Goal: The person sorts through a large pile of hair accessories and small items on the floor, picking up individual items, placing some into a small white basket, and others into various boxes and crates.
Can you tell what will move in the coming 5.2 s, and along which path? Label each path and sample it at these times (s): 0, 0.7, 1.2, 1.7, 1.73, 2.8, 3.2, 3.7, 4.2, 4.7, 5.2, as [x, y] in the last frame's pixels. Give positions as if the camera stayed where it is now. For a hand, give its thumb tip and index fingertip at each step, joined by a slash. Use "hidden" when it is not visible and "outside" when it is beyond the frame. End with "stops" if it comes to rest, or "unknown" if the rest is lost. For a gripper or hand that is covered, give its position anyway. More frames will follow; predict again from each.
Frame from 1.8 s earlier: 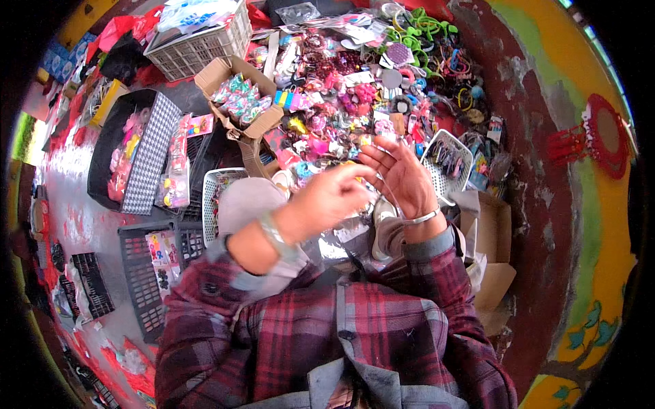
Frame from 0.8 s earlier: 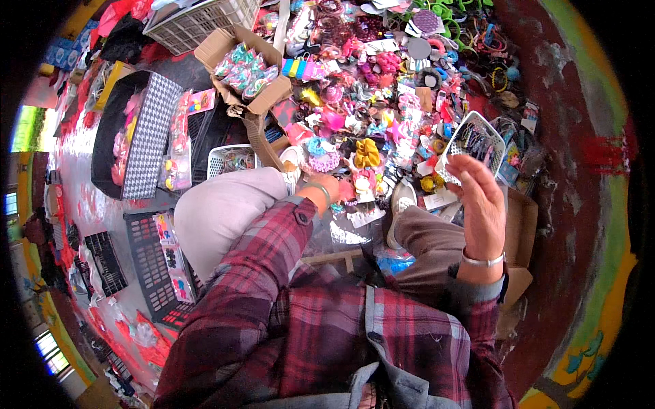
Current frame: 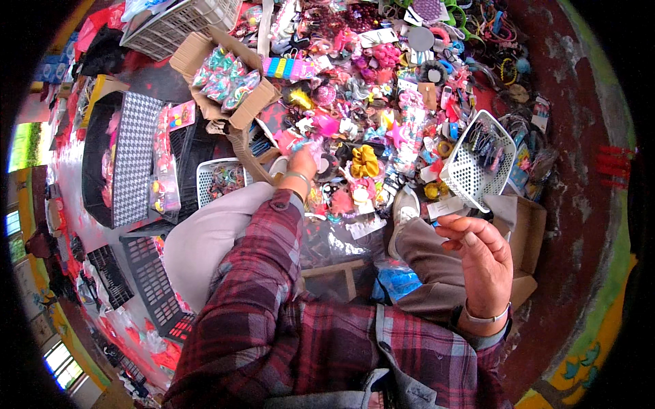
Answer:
purple and white crocheted bun cover: [318, 160] [330, 134] [358, 144] [444, 219] [442, 220] [474, 195] [475, 199] [481, 198] [416, 162] [390, 175] [387, 168]
black hairnet on round card: hidden [328, 165] [328, 165] [328, 165] [328, 165] [328, 165] [351, 118] [321, 136] [307, 103] [262, 108] [309, 128]
left hand: [307, 153]/[310, 148] [314, 121]/[319, 123] [346, 138]/[350, 135] [433, 203]/[438, 201] [429, 198]/[433, 196] [329, 177]/[327, 182] [342, 129]/[343, 127] [313, 142]/[311, 140] [294, 114]/[301, 102] [242, 125]/[251, 118] [300, 163]/[305, 153]
right hand: [470, 234]/[454, 222] [495, 234]/[476, 227] [500, 219]/[486, 210] [444, 215]/[445, 199] [446, 214]/[447, 199] [499, 204]/[494, 185] [498, 209]/[491, 191] [503, 204]/[497, 184] [425, 158]/[422, 152] [395, 173]/[392, 166] [350, 103]/[353, 82]

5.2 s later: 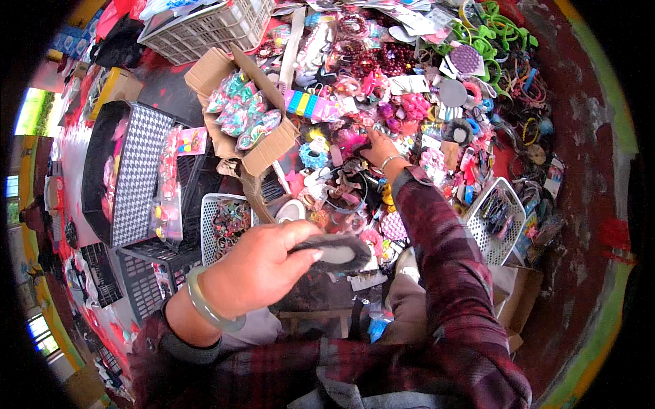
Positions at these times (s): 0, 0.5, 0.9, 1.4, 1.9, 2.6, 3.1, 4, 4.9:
black hairnet on round card: [333, 253] [333, 274] [338, 277] [346, 269] [363, 259] [364, 247] [361, 255] [350, 257] [377, 250]
pack of rainbow hair ties: [310, 106] [310, 106] [310, 106] [310, 106] [310, 106] [310, 105] [331, 93] [545, 309] [530, 259]
left hand: [313, 258]/[318, 245] [310, 281]/[318, 266] [315, 286]/[323, 268] [320, 279]/[329, 258] [334, 269]/[342, 248] [335, 255]/[344, 237] [330, 264]/[343, 242] [339, 259]/[345, 250] [369, 252]/[374, 239]
right hand: [363, 151]/[368, 128] [370, 208]/[370, 204] [347, 144]/[357, 127] [338, 158]/[344, 150] [395, 116]/[406, 106] [326, 119]/[330, 121] [350, 92]/[347, 92] [545, 325]/[544, 319] [544, 271]/[546, 269]

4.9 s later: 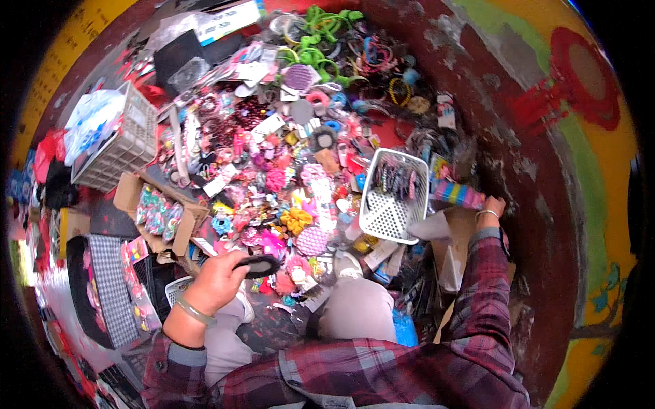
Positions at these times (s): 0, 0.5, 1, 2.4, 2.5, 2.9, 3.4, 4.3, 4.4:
black hairnet on round card: [256, 267] [260, 271] [239, 257] [203, 211] [212, 228] [213, 229] [204, 210] stops
black hairnet on round card: [323, 139] [323, 139] [321, 138] [215, 229] [217, 228] [216, 228] [205, 211] stops
round grey card: [301, 111] [301, 111] [301, 111] [197, 240] [199, 236] [198, 234] hidden hidden hidden
white card of hair ties: hidden hidden hidden [297, 123] [297, 123] [297, 123] [297, 123] [293, 162] [289, 158]
left hand: [247, 270]/[247, 260] [247, 279]/[250, 268] [229, 266]/[231, 258] [186, 222]/[199, 216] [189, 219]/[206, 214] [210, 229]/[213, 217] [193, 214]/[196, 202] [199, 212]/[205, 202] [199, 214]/[205, 204]
right hand: [488, 193]/[489, 191] [370, 138]/[369, 140] [325, 138]/[332, 124] [229, 214]/[232, 206] [226, 219]/[231, 212] [222, 218]/[233, 210] [299, 134]/[308, 127] [311, 162]/[313, 158] [302, 169]/[305, 164]

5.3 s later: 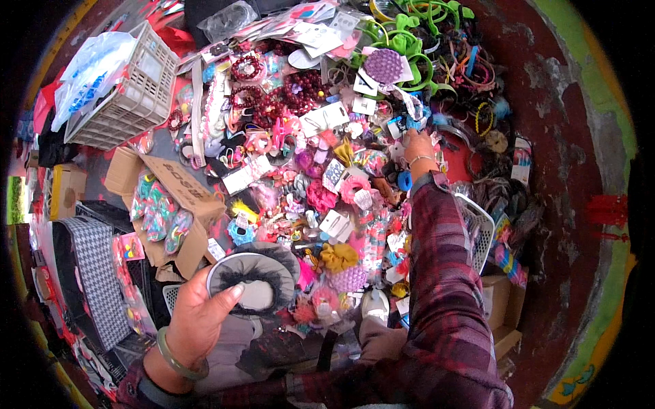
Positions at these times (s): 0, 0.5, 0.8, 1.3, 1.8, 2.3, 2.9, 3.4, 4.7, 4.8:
black hairnet on round card: [253, 281] [258, 285] [255, 285] [259, 331] [286, 380] [212, 330] [226, 346] [257, 335] [270, 301] [269, 303]
black hairnet on round card: [254, 286] [258, 290] [255, 290] [259, 336] [286, 380] [211, 332] [225, 348] [257, 335] [270, 301] [269, 303]
card of dark hair clips: [397, 126] [393, 142] [389, 154] [383, 178] [373, 216] [317, 306] hidden hidden hidden hidden
left hand: [239, 289]/[247, 268] [241, 294]/[251, 272] [242, 295]/[251, 273] [246, 340]/[254, 316] [270, 386]/[274, 372] [201, 337]/[196, 319] [216, 357]/[213, 340] [245, 347]/[243, 329] [255, 316]/[256, 298] [255, 317]/[257, 299]
right hand: [408, 144]/[409, 131] [394, 129]/[388, 115] [397, 134]/[397, 134] [397, 181]/[397, 177] [386, 219]/[381, 202] [318, 299]/[316, 294] [366, 197]/[366, 188] [393, 163]/[409, 146] [387, 140]/[388, 121] [387, 142]/[388, 128]

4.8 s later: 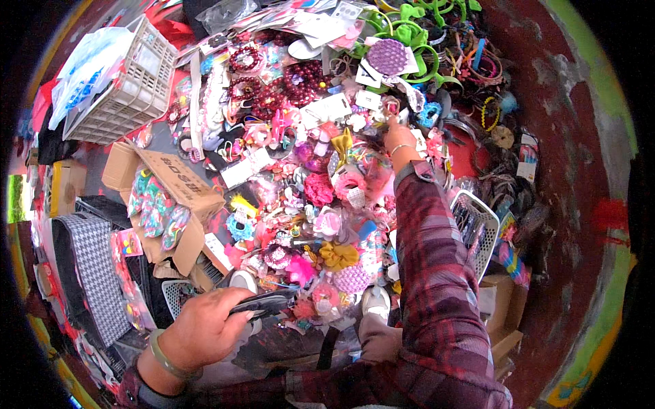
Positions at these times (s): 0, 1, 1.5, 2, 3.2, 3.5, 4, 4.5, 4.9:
black hairnet on round card: [263, 304] [274, 336] [263, 343] [270, 340] [275, 317] [277, 320] [284, 326] [284, 339] [280, 338]
black hairnet on round card: [263, 304] [274, 336] [263, 343] [270, 340] [275, 317] [277, 320] [284, 326] [284, 339] [280, 338]
blue card of black hairpins: hidden [348, 199] [355, 204] [279, 330] stops
left hand: [249, 319]/[250, 299] [259, 349]/[260, 330] [250, 355]/[249, 337] [254, 354]/[255, 336] [262, 327]/[263, 310] [263, 333]/[263, 314] [271, 339]/[272, 320] [268, 353]/[269, 333] [264, 352]/[266, 331]
right hand: [390, 135]/[391, 120] [377, 189]/[376, 184] [371, 198]/[374, 194] [296, 279]/[296, 269] [382, 157]/[392, 143] [361, 169]/[367, 156] [328, 192]/[334, 173] [316, 249]/[312, 226] [359, 217]/[353, 208]

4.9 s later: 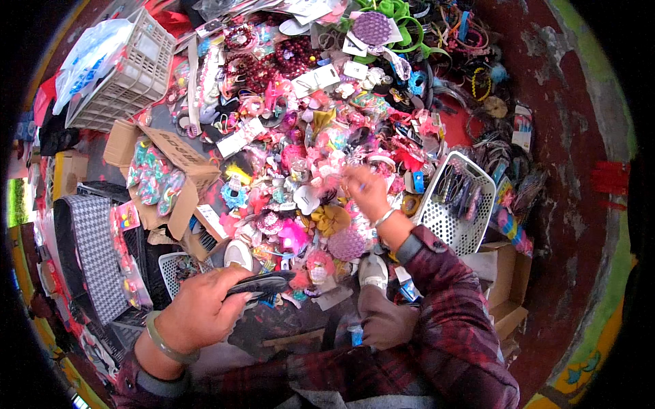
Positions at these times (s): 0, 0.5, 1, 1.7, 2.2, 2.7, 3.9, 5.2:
black hairnet on round card: [261, 285] [254, 261] [250, 262] [253, 286] [258, 284] [255, 283] [255, 284] [247, 299]
black hairnet on round card: [261, 285] [254, 261] [250, 262] [253, 286] [258, 284] [255, 283] [255, 284] [247, 299]
clear bag of pastel hair bands: [369, 103] [369, 103] [355, 101] [240, 187] [246, 198] stops
left hand: [245, 300]/[247, 276] [240, 274]/[243, 255] [235, 276]/[239, 254] [242, 301]/[242, 277] [242, 296]/[245, 275] [240, 296]/[243, 273] [241, 299]/[242, 275] [237, 311]/[239, 289]
right hand: [351, 179]/[344, 170] [376, 113]/[393, 102] [357, 116]/[372, 111] [251, 192]/[256, 174] [403, 149]/[421, 140] [392, 134]/[394, 130] [389, 156]/[402, 159] [352, 186]/[350, 158]

